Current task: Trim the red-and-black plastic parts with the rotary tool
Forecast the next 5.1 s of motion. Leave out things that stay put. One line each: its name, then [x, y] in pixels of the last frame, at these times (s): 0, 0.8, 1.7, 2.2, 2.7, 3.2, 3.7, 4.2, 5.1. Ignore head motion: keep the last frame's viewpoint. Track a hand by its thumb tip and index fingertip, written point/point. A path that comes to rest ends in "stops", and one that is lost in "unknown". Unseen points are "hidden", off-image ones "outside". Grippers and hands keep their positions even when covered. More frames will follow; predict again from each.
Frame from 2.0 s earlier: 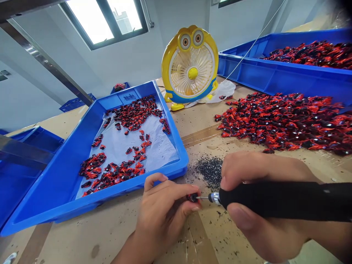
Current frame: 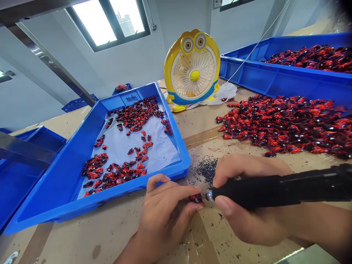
black rotary tool: [269, 191] [290, 201] [272, 201] [270, 200] [267, 190] [267, 187] [296, 201] [290, 211] [269, 201]
left hand: [200, 196]/[200, 193] [203, 202]/[201, 196] [204, 203]/[201, 194] [200, 201]/[200, 193] [200, 199]/[201, 195] [199, 197]/[201, 195] [201, 202]/[199, 195] [202, 205]/[198, 193] [200, 200]/[200, 194]
right hand: [215, 196]/[219, 192] [226, 201]/[231, 195] [212, 199]/[215, 194] [215, 195]/[214, 195] [213, 192]/[216, 191] [212, 195]/[219, 190] [236, 200]/[240, 194] [229, 244]/[235, 203] [218, 196]/[219, 191]

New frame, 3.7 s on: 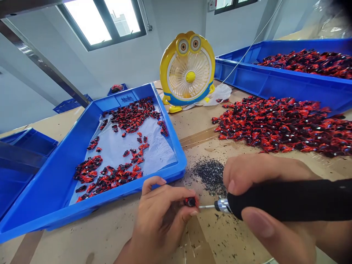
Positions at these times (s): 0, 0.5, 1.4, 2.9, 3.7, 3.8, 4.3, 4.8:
black rotary tool: [286, 201] [281, 211] [262, 201] [275, 190] [264, 191] [268, 189] [287, 200] [278, 199]
left hand: [197, 203]/[195, 197] [198, 207]/[194, 195] [195, 201]/[196, 195] [189, 201]/[191, 195] [193, 204]/[195, 198] [193, 204]/[195, 197] [197, 205]/[194, 197] [197, 203]/[196, 198]
right hand: [230, 201]/[234, 195] [224, 246]/[230, 204] [213, 197]/[214, 193] [211, 197]/[208, 193] [210, 199]/[210, 193] [210, 200]/[211, 194] [253, 214]/[238, 198] [214, 206]/[219, 194]

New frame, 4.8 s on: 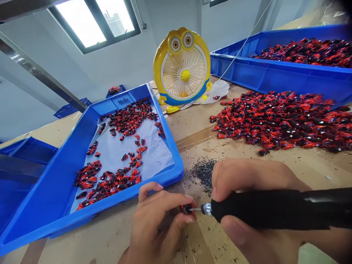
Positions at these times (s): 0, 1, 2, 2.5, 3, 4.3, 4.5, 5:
black rotary tool: [275, 210] [265, 202] [267, 212] [264, 203] [290, 218] [280, 219] [270, 215] [274, 212]
left hand: [193, 211]/[193, 204] [188, 210]/[192, 204] [187, 208]/[191, 203] [187, 208]/[191, 202] [190, 211]/[189, 203] [190, 205]/[191, 201] [191, 208]/[194, 196] [183, 207]/[191, 192]
right hand: [209, 217]/[214, 204] [202, 209]/[204, 205] [203, 219]/[209, 207] [204, 215]/[211, 206] [229, 259]/[231, 213] unknown

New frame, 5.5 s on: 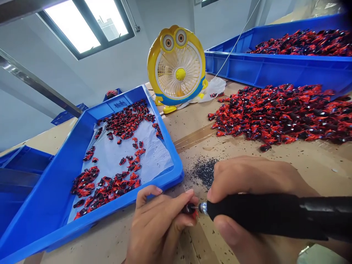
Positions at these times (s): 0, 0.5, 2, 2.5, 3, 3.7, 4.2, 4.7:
black rotary tool: [274, 215] [270, 215] [269, 211] [269, 211] [268, 209] [270, 210] [275, 203] [288, 207]
left hand: [183, 209]/[193, 195] [185, 206]/[195, 198] [183, 207]/[194, 201] [184, 208]/[194, 200] [184, 208]/[193, 200] [187, 207]/[193, 201] [186, 210]/[192, 203] [185, 210]/[190, 201]
right hand: [207, 213]/[215, 206] [206, 208]/[215, 207] [201, 211]/[211, 201] [216, 199]/[218, 209] [207, 208]/[215, 206] [202, 211]/[212, 201] [215, 203]/[220, 200] [225, 213]/[230, 205]

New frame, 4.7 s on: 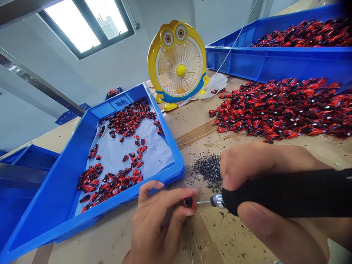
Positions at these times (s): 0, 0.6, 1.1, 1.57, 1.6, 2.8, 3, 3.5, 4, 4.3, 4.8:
black rotary tool: [286, 194] [285, 195] [280, 201] [270, 207] [270, 207] [268, 196] [267, 195] [266, 197] [266, 195] [265, 197] [262, 197]
right hand: [224, 202]/[230, 195] [206, 219]/[219, 189] [215, 209]/[220, 197] [208, 202]/[217, 202] [208, 202]/[216, 201] [216, 190]/[216, 195] [215, 190]/[215, 194] [218, 187]/[216, 193] [216, 189]/[214, 193] [216, 191]/[212, 195] [214, 188]/[212, 193]

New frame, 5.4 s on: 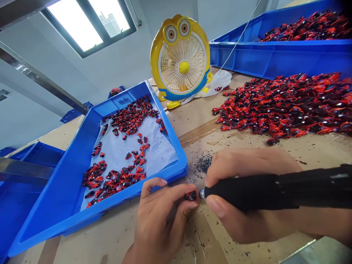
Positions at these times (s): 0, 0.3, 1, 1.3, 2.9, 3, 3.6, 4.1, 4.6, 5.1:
black rotary tool: [264, 192] [286, 186] [288, 185] [281, 185] [236, 176] [233, 172] [261, 180] [287, 194] [284, 176] [308, 173]
small red-and-black plastic part: [191, 196] [191, 198] [191, 200] [193, 202] [180, 129] [198, 111] hidden hidden hidden hidden
left hand: [184, 193]/[194, 193] [186, 192]/[194, 192] [199, 205]/[193, 193] [201, 208]/[194, 196] [193, 125]/[187, 124] [203, 114]/[196, 116] [169, 102]/[164, 100] [139, 147]/[135, 144] [148, 139]/[144, 136] [140, 165]/[153, 163]
right hand: [212, 188]/[213, 192] [221, 190]/[225, 185] [226, 198]/[233, 182] [234, 191]/[230, 183] [189, 191]/[206, 181] [183, 187]/[201, 180] [190, 190]/[178, 171] [224, 222]/[217, 205] [219, 211]/[210, 190] [215, 188]/[209, 188]

